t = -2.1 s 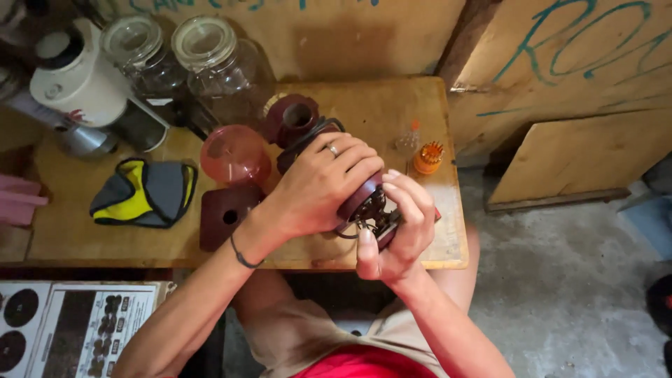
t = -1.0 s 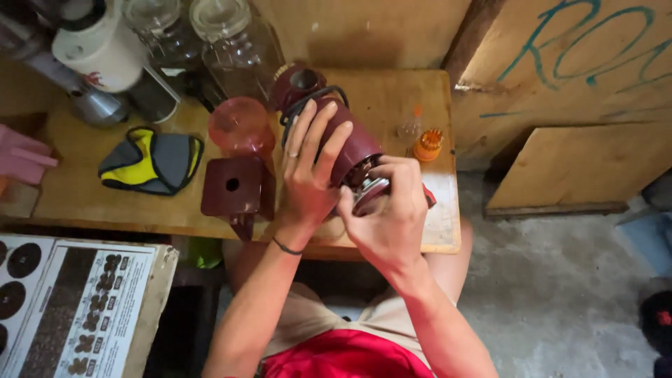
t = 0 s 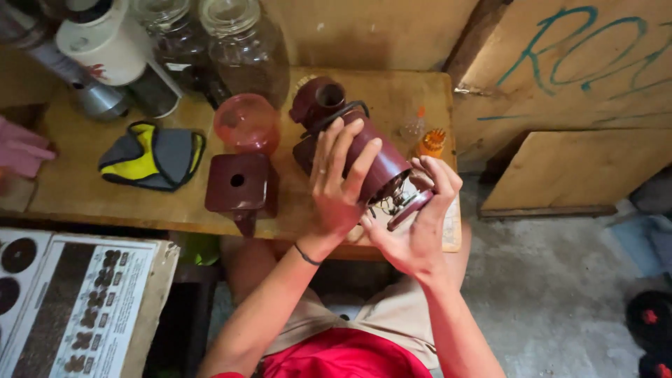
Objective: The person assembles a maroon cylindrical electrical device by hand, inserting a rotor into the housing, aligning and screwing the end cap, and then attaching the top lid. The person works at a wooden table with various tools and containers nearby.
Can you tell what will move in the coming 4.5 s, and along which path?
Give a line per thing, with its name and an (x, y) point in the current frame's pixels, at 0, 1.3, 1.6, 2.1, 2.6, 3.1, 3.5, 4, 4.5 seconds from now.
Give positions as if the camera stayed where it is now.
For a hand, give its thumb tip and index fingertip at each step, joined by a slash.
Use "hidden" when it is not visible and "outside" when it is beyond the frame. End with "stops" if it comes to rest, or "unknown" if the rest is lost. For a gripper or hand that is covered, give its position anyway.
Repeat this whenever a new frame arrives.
round maroon end cap: (411, 209) (401, 193) (401, 194) (405, 192) (404, 196) (409, 192) (412, 189) (403, 184) (404, 189)
left hand: (371, 164)/(381, 138) (383, 144)/(397, 131) (382, 142)/(395, 128) (383, 145)/(399, 130) (385, 148)/(403, 130) (383, 154)/(405, 132) (384, 153)/(404, 131) (376, 165)/(402, 131) (382, 157)/(403, 133)
right hand: (364, 211)/(432, 157) (433, 154)/(397, 141) (431, 147)/(399, 140) (435, 146)/(406, 136) (390, 213)/(428, 171) (392, 209)/(434, 170) (394, 206)/(438, 165) (383, 204)/(435, 165) (391, 209)/(433, 166)

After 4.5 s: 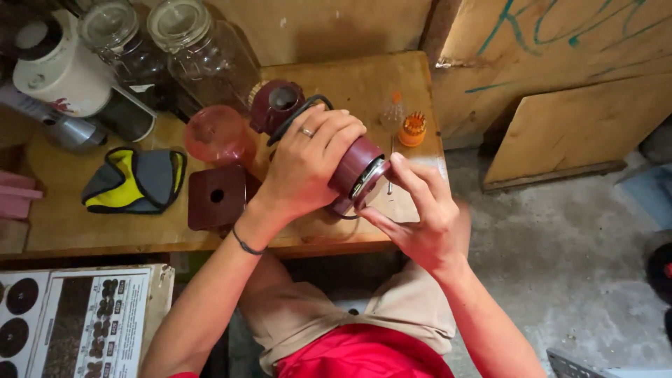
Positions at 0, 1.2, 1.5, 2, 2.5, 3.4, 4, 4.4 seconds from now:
maroon cylindrical grinder body: (321, 145) (320, 142) (321, 144) (319, 143) (315, 143) (314, 136) (318, 153) (311, 167)
round maroon end cap: (373, 186) (370, 183) (374, 183) (373, 183) (364, 183) (365, 175) (358, 193) (347, 209)
left hand: (348, 154)/(363, 127) (345, 155)/(362, 124) (347, 152)/(360, 128) (348, 150)/(359, 129) (340, 152)/(357, 127) (344, 141)/(354, 119) (351, 165)/(358, 138) (359, 201)/(332, 156)
right hand: (364, 207)/(397, 158) (364, 200)/(382, 162) (350, 222)/(397, 163) (356, 226)/(395, 150) (384, 132)/(364, 106) (384, 120)/(352, 118) (391, 188)/(378, 164) (377, 205)/(368, 179)

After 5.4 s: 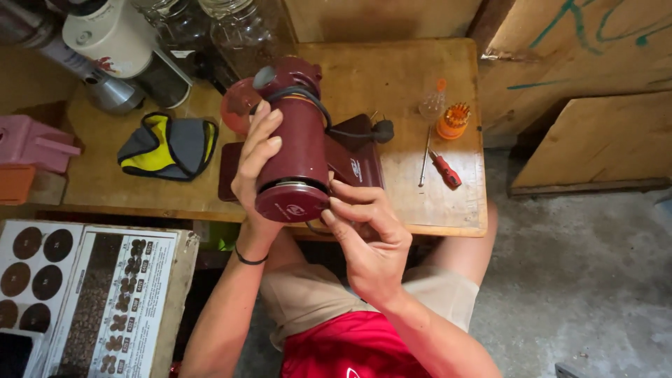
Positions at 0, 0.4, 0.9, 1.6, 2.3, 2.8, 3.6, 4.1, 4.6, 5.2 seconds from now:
maroon cylindrical grinder body: (296, 139) (333, 137) (365, 134) (365, 135) (363, 143) (361, 143) (366, 155) (366, 160) (365, 160) (360, 154)
round maroon end cap: (293, 203) (355, 195) (387, 194) (391, 197) (389, 204) stops
left hand: (297, 175)/(278, 138) (361, 171)/(342, 132) (393, 168)/(392, 138) (391, 236)/(384, 138) (400, 224)/(379, 144) (406, 204)/(382, 144) (376, 225)/(377, 165) (376, 230)/(375, 167) (365, 219)/(374, 165) (374, 222)/(373, 165)
right hand: (325, 214)/(331, 200) (386, 194)/(392, 179) (409, 200)/(422, 183) (367, 209)/(435, 172) (355, 218)/(437, 184) (378, 213)/(409, 184) (372, 220)/(429, 191) (378, 219)/(424, 196) (362, 219)/(426, 199) (363, 220)/(423, 191)

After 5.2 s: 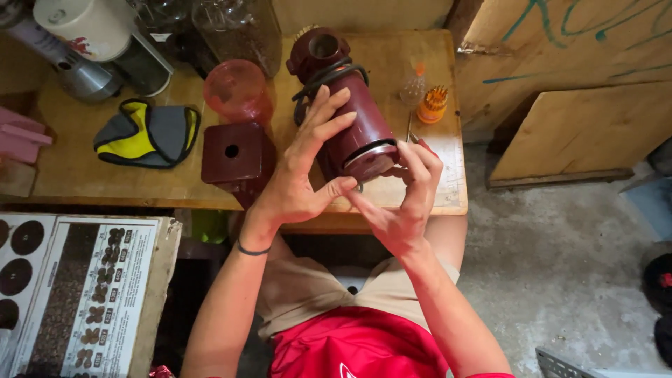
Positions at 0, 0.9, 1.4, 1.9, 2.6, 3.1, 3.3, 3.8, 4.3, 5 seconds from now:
maroon cylindrical grinder body: (342, 108) (343, 95) (347, 97) (346, 97) (341, 90) (341, 75) (341, 74) (341, 85) stops
round maroon end cap: (371, 164) (369, 158) (371, 158) (371, 156) (369, 147) (374, 130) (375, 129) (380, 132) (375, 132) (379, 137)
left hand: (358, 177)/(355, 117) (330, 162)/(356, 110) (364, 140)/(380, 105) (357, 111)/(379, 92) (363, 106)/(379, 88) (365, 87)/(380, 75) (365, 84)/(380, 72) (375, 99)/(384, 77) (374, 97)/(380, 76) (373, 93)/(380, 76)
right hand: (347, 181)/(403, 145) (342, 172)/(400, 140) (351, 173)/(404, 138) (346, 169)/(409, 138) (416, 101)/(378, 92) (412, 87)/(378, 93) (411, 84)/(381, 97) (410, 95)/(401, 83) (347, 144)/(402, 98) (351, 150)/(401, 108)

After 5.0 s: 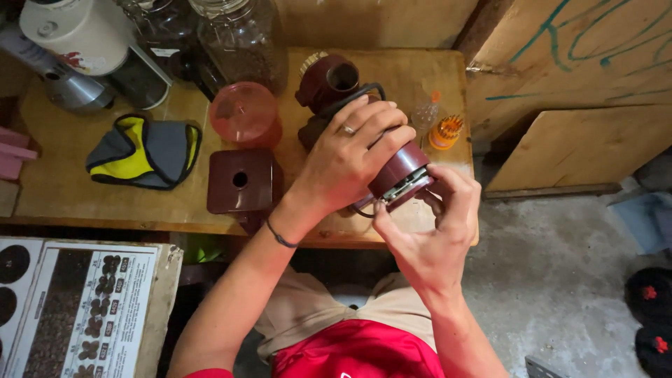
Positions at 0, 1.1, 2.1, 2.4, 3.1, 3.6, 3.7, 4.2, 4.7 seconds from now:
maroon cylindrical grinder body: (365, 136) (369, 139) (384, 134) (380, 139) (371, 145) (372, 138) (370, 137) (371, 142) (383, 148)
round maroon end cap: (410, 192) (417, 192) (421, 185) (421, 186) (419, 190) stops
left hand: (405, 146)/(414, 129) (402, 141)/(415, 127) (418, 156)/(425, 128) (416, 161)/(423, 129) (323, 60)/(335, 42) (320, 65)/(346, 63) (319, 66)/(345, 62) (322, 66)/(346, 59) (385, 187)/(383, 152)
right hand: (379, 202)/(436, 165) (380, 205)/(440, 158) (389, 204)/(455, 158) (385, 207)/(453, 158) (484, 137)/(403, 127) (466, 134)/(405, 121) (466, 133)/(404, 121) (466, 140)/(409, 131) (441, 189)/(443, 158)

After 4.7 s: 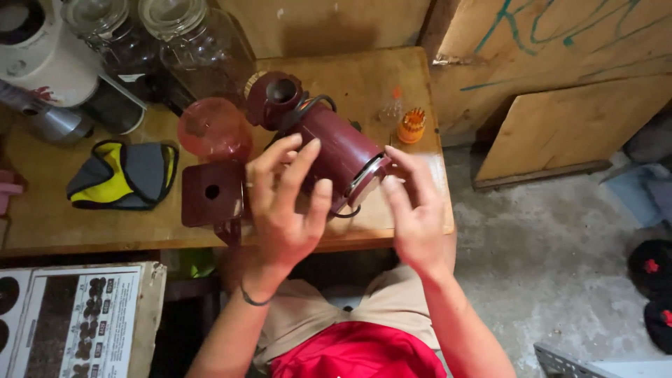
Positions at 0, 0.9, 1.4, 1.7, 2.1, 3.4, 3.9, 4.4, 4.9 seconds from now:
maroon cylindrical grinder body: (319, 143) (332, 151) (310, 167) (281, 149) (275, 149) (261, 148) (264, 161) (309, 157) (308, 148)
round maroon end cap: (369, 182) (379, 188) (354, 209) (313, 175) (260, 148) (257, 159) (286, 200) (348, 204) (354, 209)
left hand: (328, 180)/(318, 146) (361, 174)/(367, 132) (305, 224)/(344, 150) (324, 207)/(303, 114) (313, 136)/(261, 77) (304, 160)/(267, 94) (306, 174)/(309, 147) (347, 197)/(353, 168) (291, 178)/(317, 154)
right hand: (390, 178)/(389, 148) (342, 197)/(393, 143) (311, 215)/(369, 160) (295, 189)/(326, 121) (219, 81)/(248, 72) (259, 88)/(256, 89) (277, 165)/(283, 128) (329, 201)/(343, 152) (367, 182)/(364, 143)

